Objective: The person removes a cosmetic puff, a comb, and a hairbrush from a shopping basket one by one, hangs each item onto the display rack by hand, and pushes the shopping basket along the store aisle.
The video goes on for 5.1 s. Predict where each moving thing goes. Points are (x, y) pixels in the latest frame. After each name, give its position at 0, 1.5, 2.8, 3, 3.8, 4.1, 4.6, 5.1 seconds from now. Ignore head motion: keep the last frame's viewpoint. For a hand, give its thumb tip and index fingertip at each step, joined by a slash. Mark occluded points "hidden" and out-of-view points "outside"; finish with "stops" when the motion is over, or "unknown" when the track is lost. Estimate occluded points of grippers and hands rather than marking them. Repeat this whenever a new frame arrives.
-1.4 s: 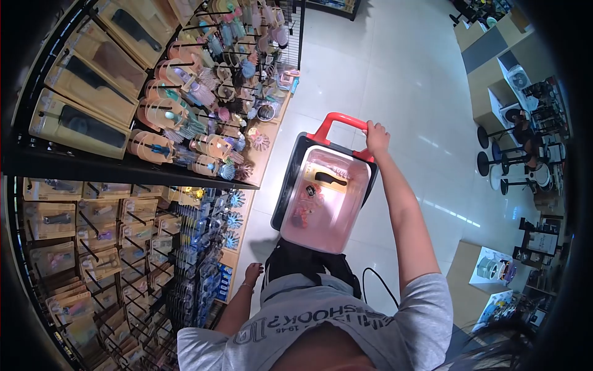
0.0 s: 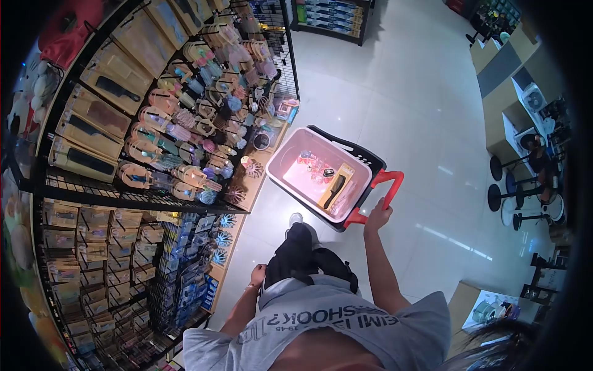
black shopping basket with red handle and pink tub: (326, 179) (333, 138) (325, 97) (325, 96) (327, 105) stops
black comb in yellow card package: (335, 187) (335, 187) (335, 187) (335, 187) (335, 187) (335, 187) (327, 128) (315, 150)
left hand: (264, 264)/(265, 265) (254, 203)/(257, 205) (267, 190)/(269, 195) (266, 181)/(269, 185) (311, 97)/(315, 102) (318, 99)/(320, 101) (315, 102)/(315, 103) (298, 101)/(301, 103)
right hand: (381, 198)/(381, 203) (400, 135)/(401, 141) (332, 41)/(338, 38) (335, 44)/(339, 35) (321, 147)/(323, 152) (312, 134)/(310, 137) (334, 123)/(335, 125) (315, 108)/(318, 112)

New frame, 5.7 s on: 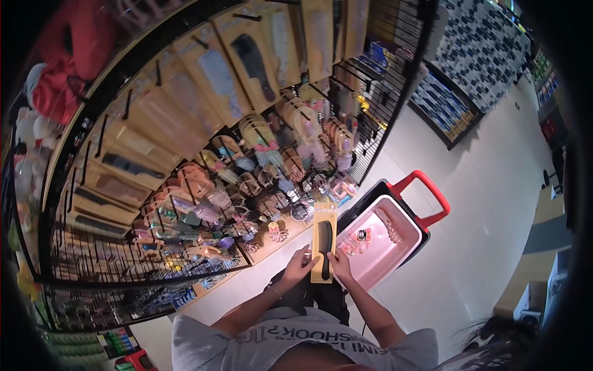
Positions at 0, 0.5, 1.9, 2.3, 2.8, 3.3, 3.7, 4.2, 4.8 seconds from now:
black comb in yellow card package: (324, 241) (270, 261) (233, 312) (260, 286) (245, 285) (249, 265) (238, 255) (232, 230) (161, 250)
left hand: (314, 260)/(310, 247) (285, 304)/(250, 281) (264, 356)/(231, 343) (285, 339)/(253, 324) (284, 335)/(248, 325) (282, 321)/(248, 309) (274, 310)/(239, 297) (260, 296)/(225, 278) (203, 299)/(172, 291)
right hand: (327, 254)/(328, 251) (279, 278)/(277, 270) (270, 351)/(267, 334) (297, 334)/(289, 310) (294, 331)/(282, 307) (293, 319)/(282, 292) (284, 308)/(272, 279) (271, 294)/(264, 266) (206, 298)/(195, 283)

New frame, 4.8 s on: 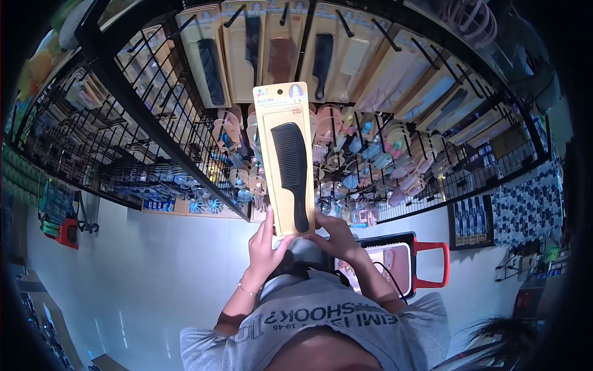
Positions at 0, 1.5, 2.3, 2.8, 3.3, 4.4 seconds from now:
black comb in yellow card package: (288, 159) (292, 148) (284, 159) (326, 230) (374, 229) (356, 217)
left hand: (293, 236)/(269, 207) (285, 220)/(265, 187) (280, 238)/(257, 207) (305, 298)/(294, 271) (337, 290)/(339, 262) (324, 281)/(321, 251)
right hand: (306, 237)/(306, 216) (297, 222)/(301, 196) (292, 238)/(292, 218) (315, 300)/(325, 277) (347, 295)/(365, 270) (334, 285)/(347, 263)

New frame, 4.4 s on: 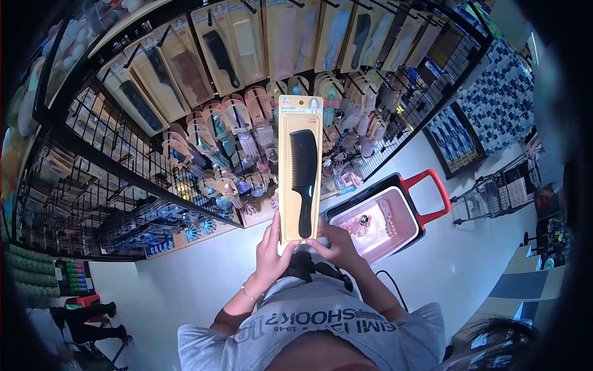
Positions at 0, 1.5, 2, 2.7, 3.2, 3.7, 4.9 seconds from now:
black comb in yellow card package: (300, 169) (165, 200) (174, 210) (174, 222) (181, 223) (198, 206) (294, 136)
left hand: (296, 241)/(276, 212) (178, 278)/(139, 248) (173, 282)/(151, 237) (173, 289)/(157, 243) (176, 287)/(163, 240) (190, 273)/(176, 226) (293, 208)/(272, 164)
right hand: (311, 244)/(313, 217) (170, 250)/(171, 237) (166, 254)/(189, 230) (168, 258)/(190, 231) (171, 263)/(198, 233) (187, 254)/(217, 217) (305, 190)/(313, 155)

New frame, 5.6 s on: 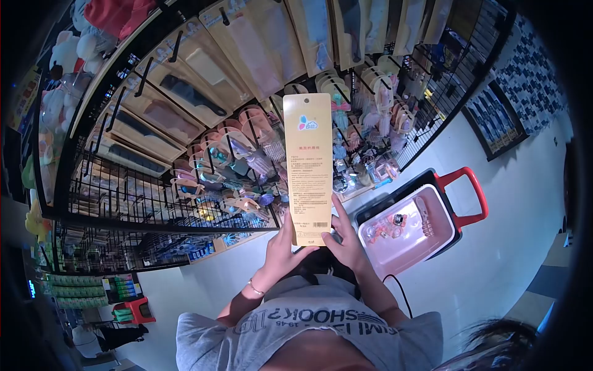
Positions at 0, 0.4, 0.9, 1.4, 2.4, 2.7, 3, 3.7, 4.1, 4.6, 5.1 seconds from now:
black comb in yellow card package: (309, 170) (291, 195) (299, 266) (311, 284) (298, 198) (289, 188) (271, 170) (367, 100) (395, 44) (393, 43) (393, 36)
left hand: (315, 248)/(286, 209) (312, 269)/(275, 238) (314, 320)/(308, 311) (325, 335)/(291, 319) (333, 267)/(295, 244) (319, 257)/(284, 233) (285, 242)/(255, 216) (332, 188)/(320, 147) (370, 132)/(359, 86) (381, 128)/(374, 89) (376, 114)/(364, 76)
right hand: (324, 235)/(335, 196) (315, 257)/(320, 219) (301, 317)/(299, 283) (331, 331)/(315, 309) (332, 237)/(317, 228) (317, 233)/(310, 220) (287, 217)/(298, 183) (357, 155)/(378, 132) (398, 91)/(409, 70) (399, 85)/(408, 66) (391, 72)/(399, 59)

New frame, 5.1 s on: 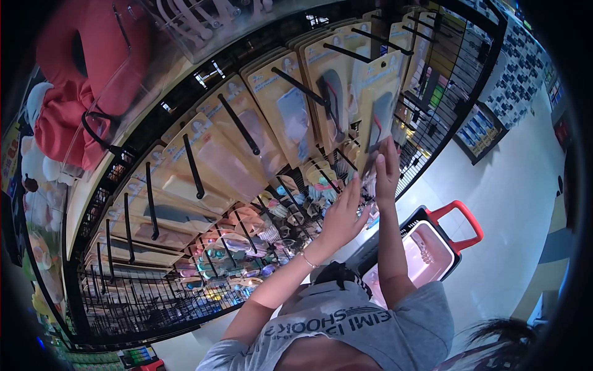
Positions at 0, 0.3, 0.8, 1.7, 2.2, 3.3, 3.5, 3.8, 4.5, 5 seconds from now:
black comb in yellow card package: (378, 113) (383, 120) (386, 123) hidden hidden hidden hidden hidden hidden hidden
left hand: (368, 208)/(352, 175) (370, 218)/(361, 184) (381, 225)/(376, 188) (302, 303)/(303, 289) (335, 309)/(339, 300) (394, 315)/(392, 317) (389, 315)/(386, 318) (386, 322)/(380, 324) (391, 330)/(383, 330) (392, 302)/(391, 302)
right hand: (378, 156)/(385, 136) (386, 159)/(391, 140) (413, 158)/(415, 139) (322, 275)/(325, 260) (328, 318)/(335, 309) (389, 324)/(391, 320) (390, 323)/(393, 320) (397, 319)/(397, 318) (388, 326)/(390, 326) (396, 299)/(396, 300)

